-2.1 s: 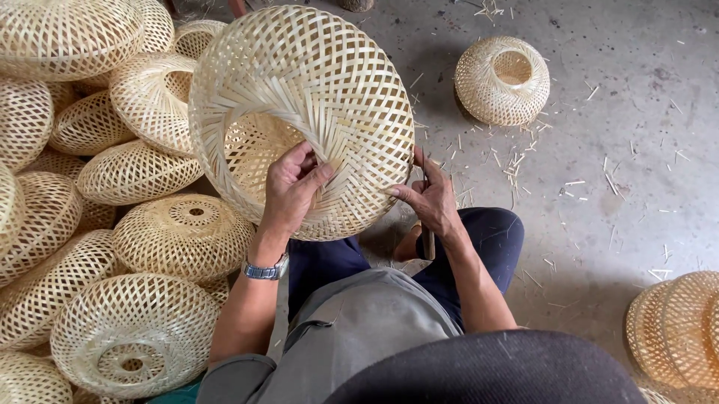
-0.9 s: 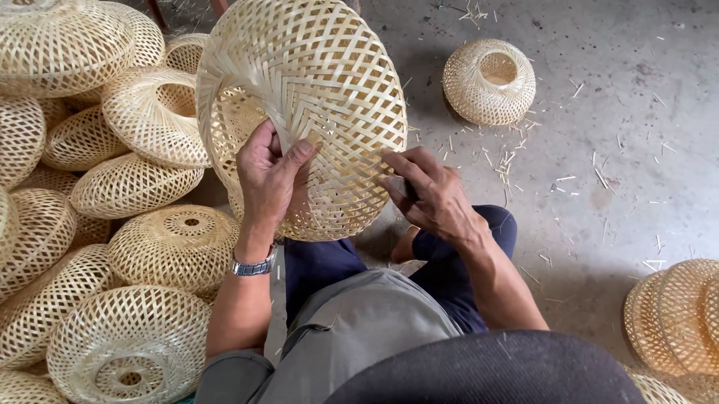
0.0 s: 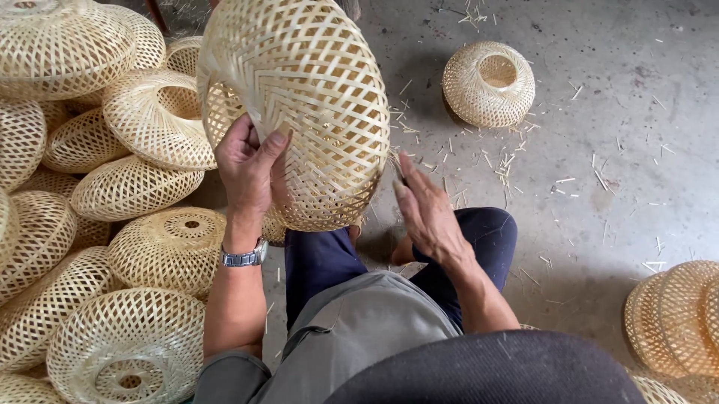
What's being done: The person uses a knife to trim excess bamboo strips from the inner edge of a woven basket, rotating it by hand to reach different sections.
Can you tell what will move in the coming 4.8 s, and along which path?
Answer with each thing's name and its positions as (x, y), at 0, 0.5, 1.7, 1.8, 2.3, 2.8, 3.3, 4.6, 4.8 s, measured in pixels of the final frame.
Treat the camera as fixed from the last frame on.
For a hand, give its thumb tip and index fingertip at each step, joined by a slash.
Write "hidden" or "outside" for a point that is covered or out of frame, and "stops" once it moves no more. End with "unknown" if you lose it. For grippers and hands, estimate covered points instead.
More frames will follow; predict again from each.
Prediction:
large woven bamboo basket: (294, 110) (282, 107) (235, 111) (234, 112) (224, 113) (213, 116) (243, 115) (259, 84) (263, 75)
knife with wooden handle: (401, 173) (388, 171) (405, 244) (399, 242) (392, 253) (378, 235) hidden (412, 230) (406, 208)
left hand: (280, 135)/(275, 112) (287, 135)/(278, 116) (281, 148)/(265, 133) (280, 147)/(265, 133) (283, 155)/(268, 140) (292, 157)/(273, 143) (294, 156)/(275, 139) (268, 122)/(259, 104) (275, 126)/(263, 103)
right hand: (401, 186)/(411, 146) (381, 181)/(384, 146) (379, 162)/(386, 130) (373, 171)/(379, 137) (356, 176)/(360, 136) (339, 174)/(347, 127) (357, 180)/(352, 145) (401, 169)/(399, 153) (382, 170)/(398, 135)

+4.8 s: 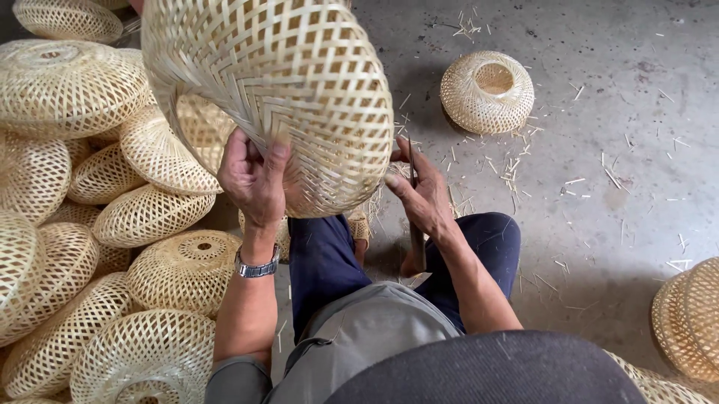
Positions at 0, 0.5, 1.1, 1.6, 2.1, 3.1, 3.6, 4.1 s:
large woven bamboo basket: (267, 99) (276, 91) (278, 100) (258, 90) (265, 98) (292, 119) (279, 111) (304, 111)
knife with wooden handle: (415, 208) (417, 220) (408, 214) (404, 202) (417, 220) (385, 174) (392, 182) (416, 217)
left hand: (281, 143)/(269, 124) (276, 93)/(264, 81) (275, 109)/(264, 93) (287, 125)/(264, 96) (295, 127)/(278, 112) (325, 116)/(312, 101) (319, 123)/(305, 103) (305, 120)/(294, 108)
right hand: (386, 174)/(399, 139) (389, 178)/(400, 154) (375, 160)/(391, 134) (380, 149)/(378, 129) (387, 155)/(381, 136) (385, 181)/(369, 155) (374, 182)/(366, 159) (400, 177)/(403, 162)

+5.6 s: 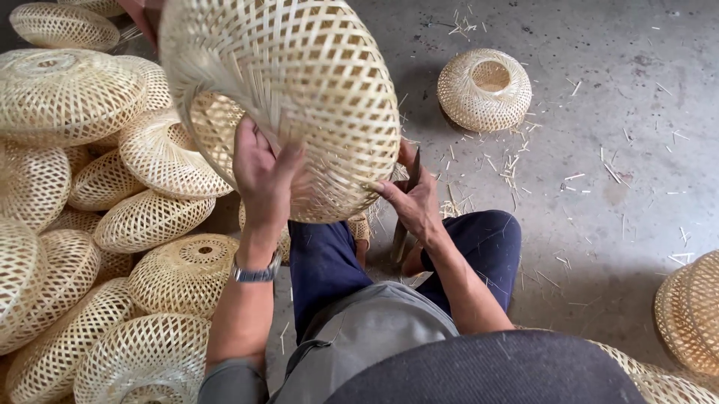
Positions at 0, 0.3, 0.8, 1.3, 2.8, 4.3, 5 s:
large woven bamboo basket: (281, 103) (279, 111) (249, 104) (251, 111) (215, 118) (243, 129) (246, 129)
knife with wooden handle: (407, 208) (407, 202) (407, 191) (426, 204) (367, 175) (367, 182) (409, 207)
left hand: (297, 139)/(275, 104) (296, 132)/(276, 117) (303, 141)/(266, 109) (303, 141)/(266, 110) (320, 160)/(286, 148) (313, 165)/(282, 150) (319, 167)/(291, 150)
right hand: (374, 184)/(396, 135) (409, 175)/(416, 141) (370, 185)/(389, 126) (361, 183)/(350, 142) (360, 183)/(379, 119) (364, 192)/(375, 137) (351, 197)/(339, 156)

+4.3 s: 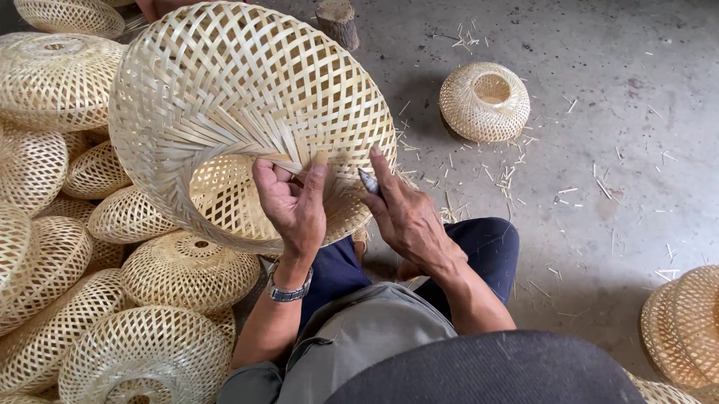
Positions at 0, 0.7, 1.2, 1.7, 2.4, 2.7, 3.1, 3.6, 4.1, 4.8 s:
large woven bamboo basket: (253, 127) (256, 127) (244, 134) (249, 141) (243, 145) (248, 145) (266, 129) (253, 133) (259, 142) (249, 150)
knife with wooden handle: (373, 186) (413, 213) (412, 209) (408, 231) (400, 230) (417, 241) (438, 253) (353, 188) (351, 185) (383, 202)
left hand: (320, 166)/(290, 150) (327, 169)/(299, 150) (314, 165)/(295, 156) (295, 160)/(279, 149) (287, 159)/(269, 149) (278, 152)/(258, 142) (305, 148)/(270, 124) (320, 154)/(283, 138) (321, 160)/(281, 143) (305, 178)/(262, 160)
right hand: (369, 196)/(384, 142) (355, 200)/(347, 159) (354, 200)/(348, 155) (347, 229)/(325, 197) (349, 231)/(322, 204) (373, 234)/(357, 204) (412, 191)/(410, 171) (345, 192)/(361, 138) (345, 192)/(359, 144) (372, 193)/(387, 152)

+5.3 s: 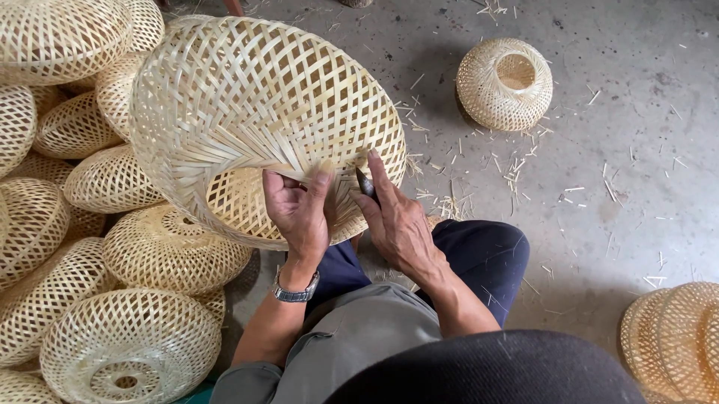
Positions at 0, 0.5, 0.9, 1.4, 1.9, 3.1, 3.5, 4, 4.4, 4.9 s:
large woven bamboo basket: (267, 131) (269, 133) (264, 137) (252, 145) (249, 146) (239, 144) (247, 141) (248, 140) (250, 140) (253, 137)
knife with wooden handle: (368, 189) (376, 204) (369, 203) (374, 250) (375, 247) (408, 166) (364, 179) (361, 173) (373, 176) (387, 180)
left hand: (326, 175)/(290, 144) (330, 184)/(302, 153) (332, 188)/(307, 160) (329, 186)/(305, 165) (320, 185)/(300, 166) (302, 176)/(274, 154) (308, 176)/(282, 154) (308, 177)/(285, 156) (308, 175)/(285, 154) (314, 172)/(290, 152)
right hand: (359, 200)/(377, 149) (371, 213)/(378, 166) (363, 212)/(387, 156) (352, 214)/(360, 163) (361, 216)/(366, 165) (397, 167)/(415, 125) (357, 191)/(370, 138) (354, 184)/(360, 135) (360, 178)/(361, 140) (377, 186)/(394, 135)

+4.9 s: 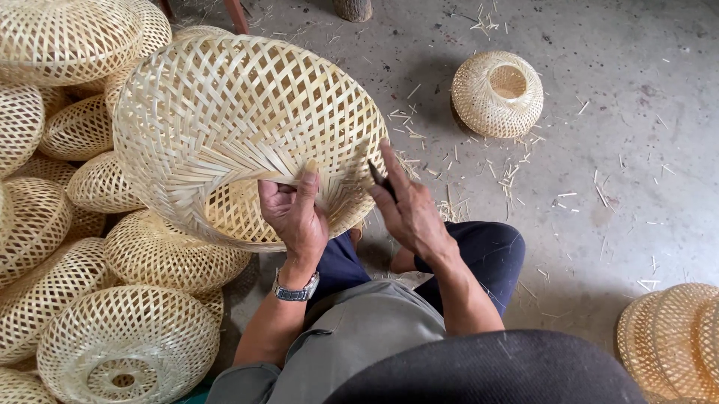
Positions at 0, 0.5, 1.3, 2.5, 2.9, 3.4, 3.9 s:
large woven bamboo basket: (250, 141) (259, 139) (284, 121) (296, 119) (293, 110) (253, 97) (244, 97)
knife with wooden handle: (382, 183) (396, 198) (417, 221) (396, 169) (417, 167) (388, 188) (386, 182)
left hand: (310, 176)/(287, 156) (312, 178)/(276, 147) (311, 148)/(297, 128) (324, 162)/(315, 121) (324, 159)/(313, 115) (337, 161)/(319, 128) (340, 166)/(318, 133)
right hand: (372, 189)/(388, 139) (378, 171)/(385, 133) (381, 190)/(403, 152) (377, 181)/(377, 155) (391, 171)/(399, 140) (378, 194)/(402, 141) (375, 188)/(390, 139)

